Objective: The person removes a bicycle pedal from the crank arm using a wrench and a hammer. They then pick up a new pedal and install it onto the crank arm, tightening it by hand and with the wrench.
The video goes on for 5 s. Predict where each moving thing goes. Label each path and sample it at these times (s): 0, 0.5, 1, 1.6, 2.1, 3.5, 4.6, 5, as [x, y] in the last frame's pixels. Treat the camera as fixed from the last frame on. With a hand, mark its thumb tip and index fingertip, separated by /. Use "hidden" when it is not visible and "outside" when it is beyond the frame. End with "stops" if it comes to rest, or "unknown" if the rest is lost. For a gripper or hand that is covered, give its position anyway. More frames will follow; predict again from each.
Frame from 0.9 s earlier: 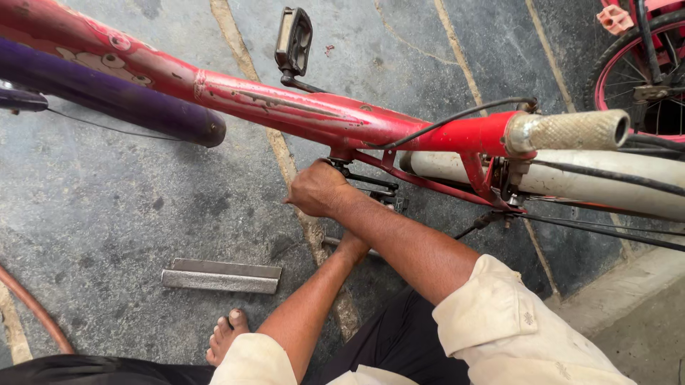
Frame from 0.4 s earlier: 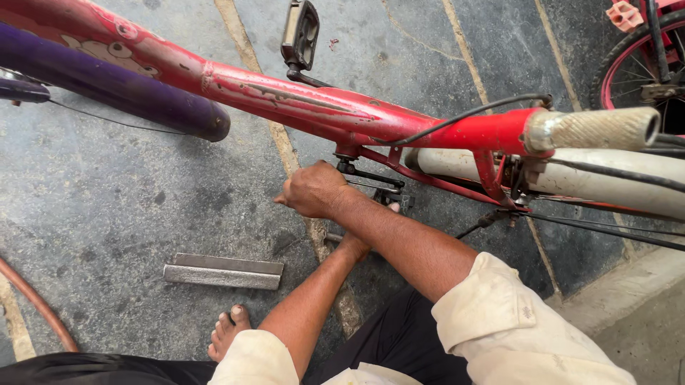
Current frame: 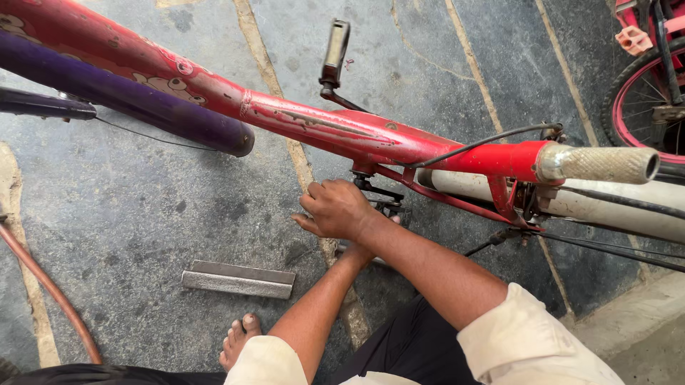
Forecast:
steel wrench: [374, 201] [365, 198] [358, 196] [362, 196] hidden hidden hidden hidden
black textured bicycle pedal: [392, 215] [381, 214] [379, 213] [376, 208] [307, 203] hidden hidden hidden
black crank arm: [379, 190] [370, 189] [372, 190] [371, 189] [340, 186] hidden [401, 194] [401, 192]
left hand: [398, 227]/[393, 220] [383, 223]/[377, 218] [384, 219]/[374, 221] [381, 218]/[377, 224] [305, 206]/[297, 202] [432, 241]/[409, 205] [426, 233]/[426, 221] [423, 235]/[419, 221]
right hand: [296, 221]/[315, 207] [294, 213]/[315, 207] [288, 196]/[302, 200] [302, 187]/[318, 193] [227, 235]/[248, 247] [349, 260]/[338, 208] [316, 233]/[308, 208] [318, 202]/[328, 193]

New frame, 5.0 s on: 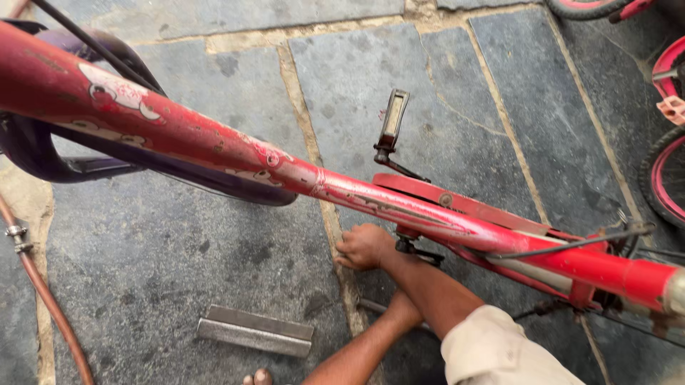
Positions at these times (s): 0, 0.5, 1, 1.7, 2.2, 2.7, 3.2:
steel wrench: hidden [414, 261] [424, 278] [470, 356] [467, 340] hidden hidden
black textured bicycle pedal: hidden [427, 273] [378, 262] [392, 298] [422, 321] [439, 312] hidden
black crank arm: [422, 252] [422, 257] [387, 245] [394, 264] [412, 273] [406, 255] [403, 254]
left hand: [444, 299]/[439, 283] [437, 306]/[429, 282] [391, 284]/[370, 258] [408, 322]/[407, 284] [414, 316]/[445, 307] [443, 310]/[429, 278] [505, 322]/[483, 278]
right hand: [339, 261]/[349, 251] [345, 243]/[363, 243] [275, 256]/[294, 249] [619, 379]/[486, 314] [550, 316]/[459, 285] [469, 302]/[436, 295] outside/[412, 318]

